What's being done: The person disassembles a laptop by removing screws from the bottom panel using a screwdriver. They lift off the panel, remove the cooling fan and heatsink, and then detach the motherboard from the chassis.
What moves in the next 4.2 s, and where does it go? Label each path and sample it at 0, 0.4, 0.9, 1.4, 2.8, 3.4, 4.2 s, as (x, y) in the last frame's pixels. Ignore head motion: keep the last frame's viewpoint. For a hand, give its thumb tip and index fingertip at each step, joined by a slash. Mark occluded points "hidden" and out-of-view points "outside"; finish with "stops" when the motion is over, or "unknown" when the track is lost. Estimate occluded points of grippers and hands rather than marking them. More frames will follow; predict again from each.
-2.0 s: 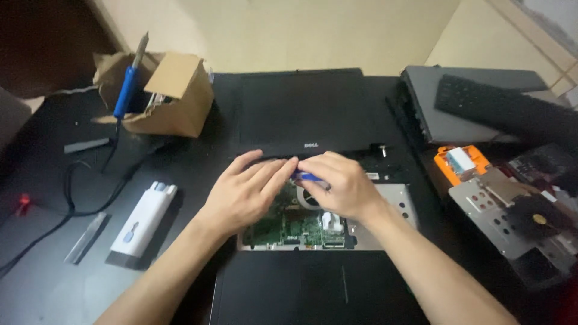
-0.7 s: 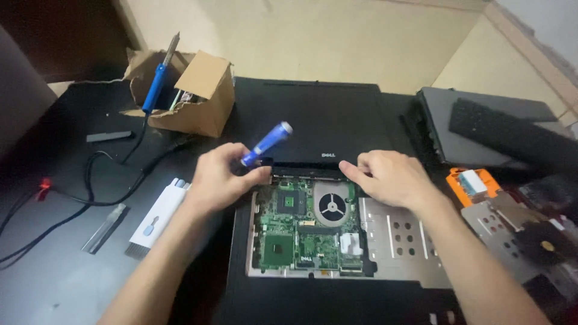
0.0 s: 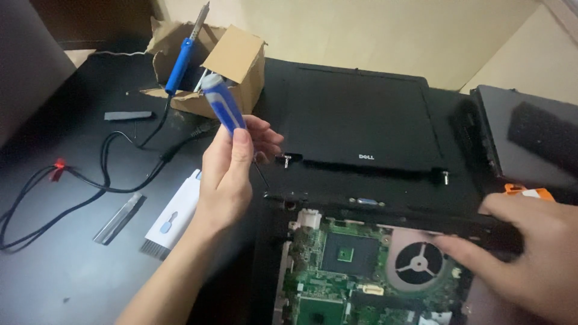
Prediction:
black laptop base with exposed motherboard: (397, 307) (396, 310) (386, 290) (386, 296) (400, 308) outside outside
blue and gray screwdriver: (231, 119) (245, 121) (262, 127) (271, 133) outside outside hidden
left hand: (244, 132)/(266, 129) (252, 130)/(273, 131) (271, 135)/(285, 143) (276, 140)/(290, 149) outside outside outside
right hand: (440, 241)/(493, 248) (419, 215)/(467, 226) (390, 205)/(420, 194) (306, 267)/(300, 268) (332, 270)/(341, 287) (314, 262)/(353, 286) outside/(362, 316)

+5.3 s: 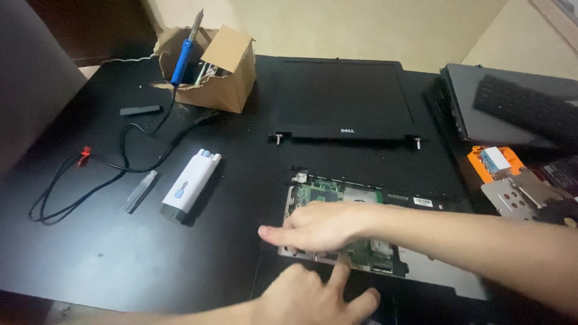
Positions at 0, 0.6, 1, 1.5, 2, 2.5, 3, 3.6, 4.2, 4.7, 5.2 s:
black laptop base with exposed motherboard: (379, 271) (354, 246) (347, 277) (324, 261) (366, 98) (346, 149) (334, 211) (324, 223) (480, 87) (346, 144) (291, 237)
blue and gray screwdriver: hidden (342, 211) (339, 252) (276, 186) (231, 138) (283, 175) hidden hidden (291, 180) (287, 240) (282, 310)
left hand: (356, 308)/(373, 290) (283, 250)/(342, 219) outside/(342, 240) outside/(289, 294) (229, 162)/(220, 115) (275, 167)/(269, 160) (275, 166)/(270, 162) (279, 184)/(274, 179) (288, 194)/(287, 177) unknown
right hand: (257, 231)/(300, 257) (337, 206)/(322, 189) (334, 212)/(334, 212) (337, 183)/(350, 185) (458, 113)/(471, 95) (387, 145)/(422, 99) (431, 201)/(416, 195) (472, 207)/(453, 186) (513, 128)/outside (424, 184)/(435, 178) (351, 215)/(349, 196)

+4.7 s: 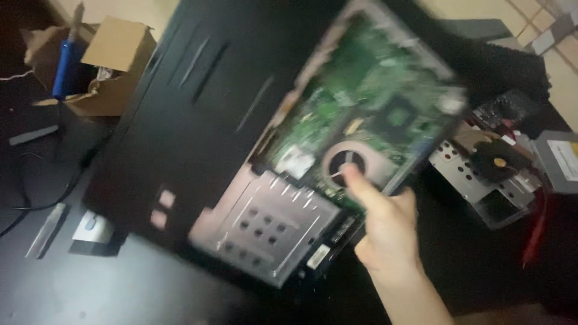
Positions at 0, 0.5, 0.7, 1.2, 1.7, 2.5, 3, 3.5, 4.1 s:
black laptop base with exposed motherboard: (266, 140) (221, 256) (232, 274) (245, 261) (245, 248) (248, 250) (244, 249) (243, 253) (244, 258)
blue and gray screwdriver: (226, 255) outside (222, 291) (247, 289) (259, 275) (258, 274) (259, 274) (257, 278) (259, 279)
right hand: (348, 169)/(361, 158) (283, 216)/(283, 194) (275, 218)/(276, 208) (410, 212)/(399, 189) (410, 256)/(403, 246) (387, 214)/(417, 171) (383, 228)/(398, 189) (304, 184)/(288, 160) (334, 187)/(313, 190)

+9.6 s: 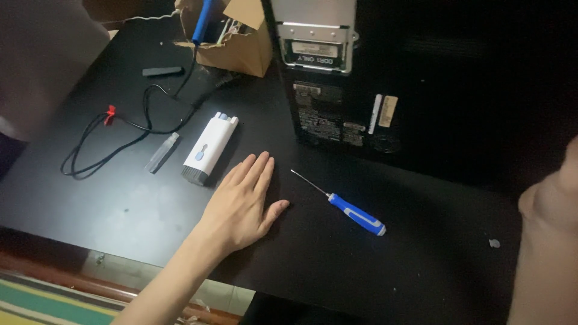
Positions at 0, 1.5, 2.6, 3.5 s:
black laptop base with exposed motherboard: (406, 72) hidden (356, 100) (328, 193)
left hand: (286, 204)/(271, 161) (70, 314)/(53, 320) outside unknown

